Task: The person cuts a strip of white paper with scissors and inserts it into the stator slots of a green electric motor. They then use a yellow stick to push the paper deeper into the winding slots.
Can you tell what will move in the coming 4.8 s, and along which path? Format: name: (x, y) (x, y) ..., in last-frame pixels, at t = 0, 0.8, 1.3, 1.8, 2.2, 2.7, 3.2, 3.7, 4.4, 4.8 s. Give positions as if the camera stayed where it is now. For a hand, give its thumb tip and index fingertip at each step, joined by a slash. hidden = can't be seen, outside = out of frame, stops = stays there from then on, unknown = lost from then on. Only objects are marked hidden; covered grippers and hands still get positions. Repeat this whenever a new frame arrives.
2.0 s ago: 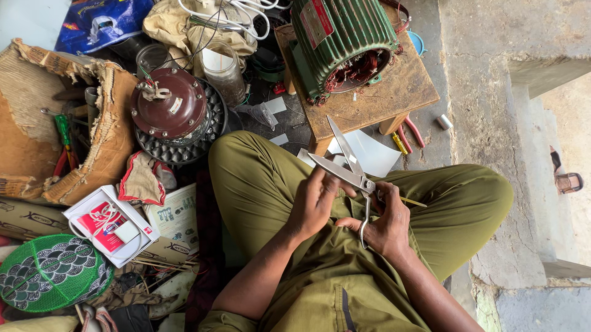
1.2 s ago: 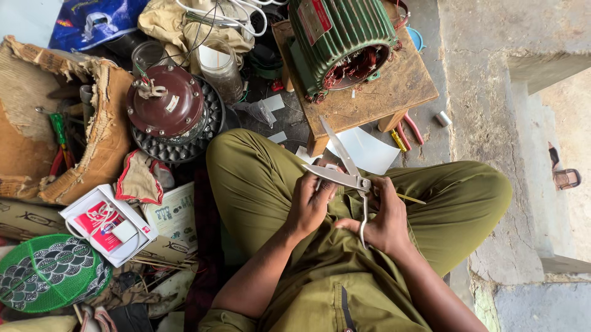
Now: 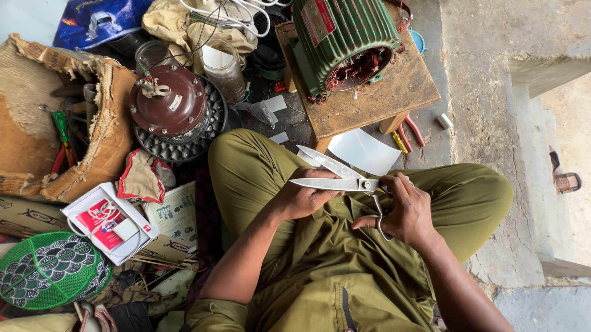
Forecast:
large steel scissors: (364, 185) (464, 183) hidden hidden hidden hidden hidden hidden (457, 159) (457, 159)
white paper strip: hidden (317, 163) (316, 159) (334, 133) (367, 156) (365, 154) (357, 158) (348, 151) (353, 157) (353, 155)
left hand: (339, 190)/(340, 190) (312, 149)/(331, 157) (316, 148)/(312, 141) (345, 138)/(338, 134) (370, 163)/(365, 155) (362, 160)/(362, 142) (353, 159)/(350, 145) (353, 159)/(346, 139) (347, 155)/(332, 141) (352, 164)/(342, 139)
right hand: (353, 227)/(382, 182) (437, 182)/(468, 173) (453, 199)/(470, 193) (509, 193)/(519, 191) (376, 160)/(377, 154) (367, 163)/(370, 152) (357, 169)/(366, 150) (363, 162)/(365, 157) stops

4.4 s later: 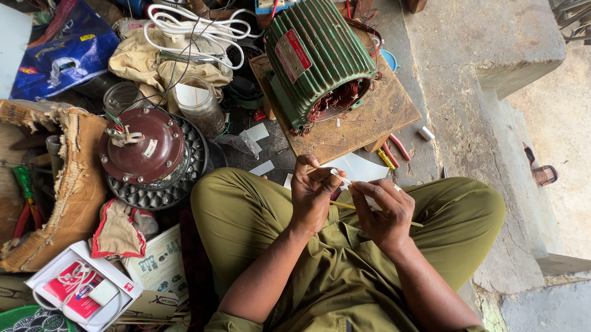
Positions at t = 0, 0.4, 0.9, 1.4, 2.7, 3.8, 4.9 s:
left hand: (336, 178)/(319, 165) (343, 187)/(329, 162) (334, 179)/(318, 159) (335, 180)/(318, 153) (340, 182)/(319, 159) (336, 179)/(311, 169) (321, 174)/(323, 169)
right hand: (353, 188)/(356, 183) (352, 188)/(354, 181) (350, 188)/(349, 182) (348, 187)/(349, 180) (358, 192)/(368, 178) (358, 193)/(380, 196) (369, 206)/(380, 203)

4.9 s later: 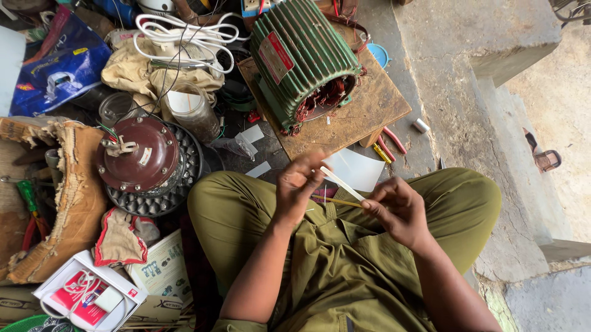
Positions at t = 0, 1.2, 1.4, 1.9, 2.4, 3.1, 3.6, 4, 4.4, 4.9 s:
white paper strip: (343, 184) (369, 131) (343, 111) (351, 102) hidden hidden hidden hidden hidden hidden
green electric motor: (304, 63) (304, 63) (301, 69) (304, 88) (316, 95) (355, 106) (310, 111) (278, 103) (276, 96) (275, 97)
left hand: (317, 172)/(319, 167) (231, 68)/(227, 53) (247, 41)/(251, 30) (249, 82)/(246, 70) (280, 117)/(262, 108) (296, 109)/(287, 97) (258, 118)/(257, 110) (224, 104)/(224, 99) (220, 101)/(220, 98) (217, 103)/(217, 100)
right hand: (367, 202)/(378, 198) (360, 128)/(364, 121) (345, 118)/(347, 109) (352, 106)/(352, 98) (348, 82)/(344, 75) (394, 116)/(393, 109) (359, 123)/(355, 107) (327, 115)/(329, 104) (311, 115)/(314, 116) (315, 110)/(302, 108)

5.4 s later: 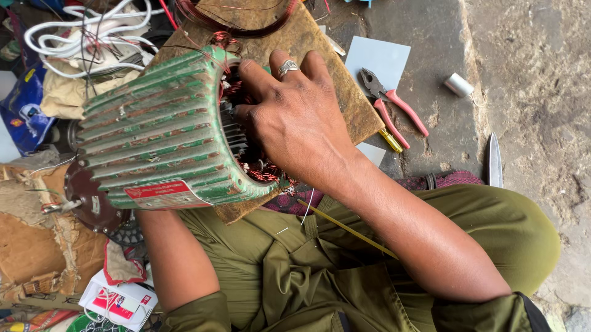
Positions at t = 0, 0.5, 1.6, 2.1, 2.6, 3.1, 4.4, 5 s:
left hand: (153, 112)/(158, 101) (161, 116)/(168, 104) (136, 116)/(144, 102) (146, 117)/(153, 105) (150, 113)/(157, 101) (160, 115)/(166, 104) (150, 128)/(159, 116) (159, 121)/(167, 109)
right hand: (244, 119)/(257, 115) (256, 126)/(246, 121) (257, 114)/(241, 102) (251, 130)/(231, 116) (249, 122)/(236, 110) (250, 132)/(237, 120) (244, 125)/(229, 111) (250, 132)/(240, 115)

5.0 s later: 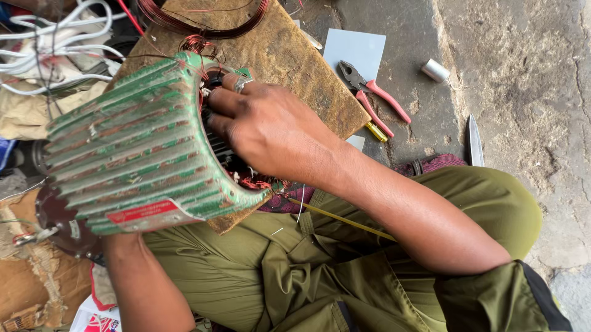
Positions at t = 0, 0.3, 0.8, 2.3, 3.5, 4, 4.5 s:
green electric motor: (146, 148) (143, 152) (147, 150) (335, 74) (334, 70) (348, 72) (334, 68)
left hand: (134, 133)/(141, 119) (140, 128)/(147, 114) (95, 144)/(106, 128) (230, 121)/(222, 126) (236, 110)/(229, 120) (229, 121)/(208, 87) (237, 118)/(226, 123)
right hand: (234, 136)/(221, 120) (231, 140)/(211, 124) (233, 156)/(232, 141) (412, 77)/(404, 44) (401, 77)/(403, 47) (422, 51)/(421, 19) (413, 19)/(396, 5)

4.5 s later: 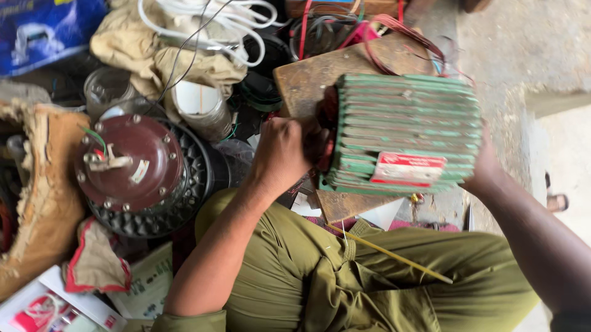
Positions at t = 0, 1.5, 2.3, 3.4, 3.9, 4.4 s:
green electric motor: (402, 135) (400, 134) (408, 139) (404, 139) (435, 156) (473, 187)
left hand: (323, 137)/(309, 137) (325, 129)/(312, 138) (325, 134)/(324, 109) (326, 135)/(329, 106) (369, 144)/(351, 105) (369, 164)/(371, 109)
right hand: (453, 128)/(435, 116) (421, 156)/(420, 138) (435, 156)/(430, 132) (420, 147)/(413, 132) (440, 189)/(440, 170) (448, 221)/(451, 200)

